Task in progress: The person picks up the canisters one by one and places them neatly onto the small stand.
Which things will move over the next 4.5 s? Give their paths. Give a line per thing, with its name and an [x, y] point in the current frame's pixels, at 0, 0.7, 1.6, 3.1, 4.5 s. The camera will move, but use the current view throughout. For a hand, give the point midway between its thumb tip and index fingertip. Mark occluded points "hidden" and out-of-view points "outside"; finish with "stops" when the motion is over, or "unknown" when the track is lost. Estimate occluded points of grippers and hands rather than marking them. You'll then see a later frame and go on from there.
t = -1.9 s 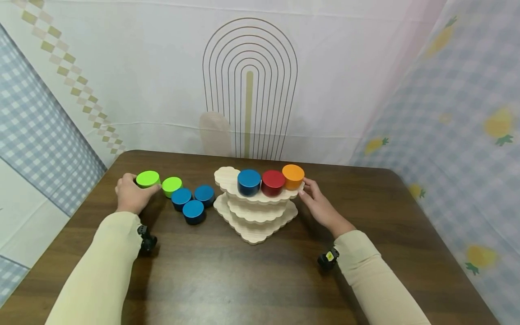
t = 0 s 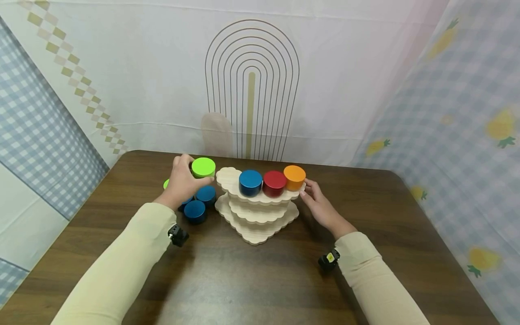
lime green round canister: [204, 169] [219, 172] [226, 172] stops
left hand: [206, 172] [221, 175] [227, 175] [179, 172] [170, 185]

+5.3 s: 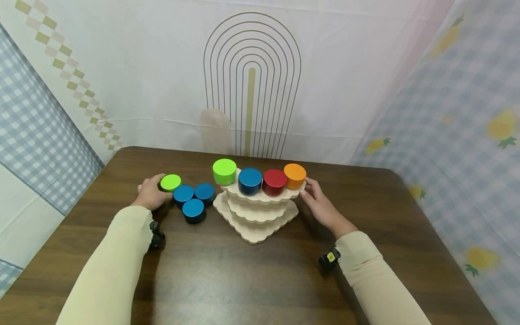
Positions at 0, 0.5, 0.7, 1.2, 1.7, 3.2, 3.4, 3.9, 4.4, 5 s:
lime green round canister: [171, 184] [169, 185] [167, 185] [164, 181] [171, 176] [205, 194] [210, 198] [221, 203] [228, 203] [235, 203]
left hand: [171, 185] [169, 186] [167, 187] [165, 183] [172, 178] [207, 198] [212, 202] [222, 207] [229, 206] [236, 204]

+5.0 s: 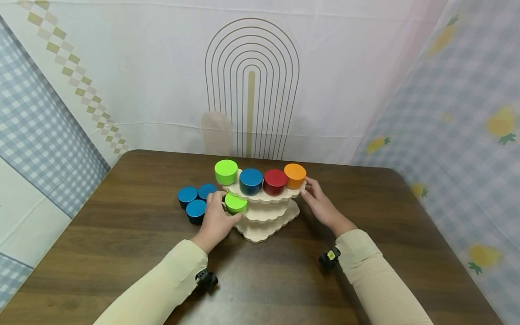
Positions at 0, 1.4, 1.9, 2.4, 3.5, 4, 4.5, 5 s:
left hand: [238, 204] [231, 203] [210, 193] [188, 184] [181, 192] [186, 195] [189, 197] [184, 194]

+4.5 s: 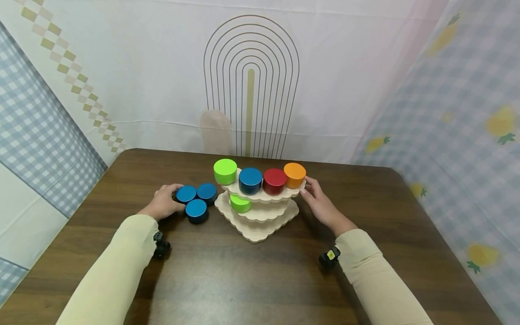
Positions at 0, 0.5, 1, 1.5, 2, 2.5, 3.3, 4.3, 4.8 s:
blue metallic round canister: [186, 196] [182, 193] [179, 187] [184, 186] [197, 188] [215, 201] [246, 222] [265, 219] [268, 215]
left hand: [187, 197] [183, 194] [181, 189] [187, 189] [199, 191] [217, 203] [248, 223] [266, 222] [269, 219]

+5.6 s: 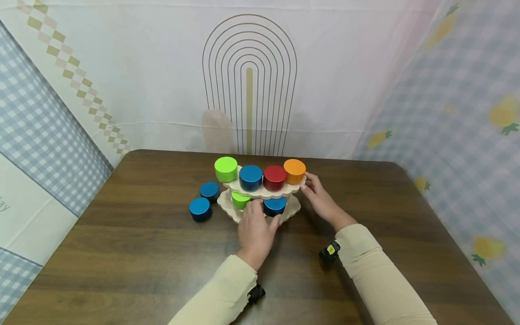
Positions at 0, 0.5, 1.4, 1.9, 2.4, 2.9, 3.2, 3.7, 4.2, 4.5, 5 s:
blue metallic round canister: [201, 209] [201, 209] [201, 209] [201, 209] [201, 209] [201, 209] [201, 207] [200, 208] [201, 208] [204, 207] [214, 207]
left hand: [274, 210] [273, 209] [251, 208] [226, 201] [212, 197] [206, 199] [204, 204] [201, 209] [202, 211] [206, 210] [215, 208]

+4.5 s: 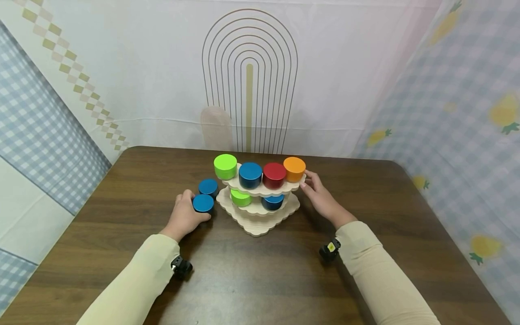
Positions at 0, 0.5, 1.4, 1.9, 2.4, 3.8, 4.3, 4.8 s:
blue metallic round canister: [203, 205] [213, 204] [227, 203] stops
left hand: [204, 208] [214, 206] [229, 204] [233, 201] [231, 201] [210, 186] stops

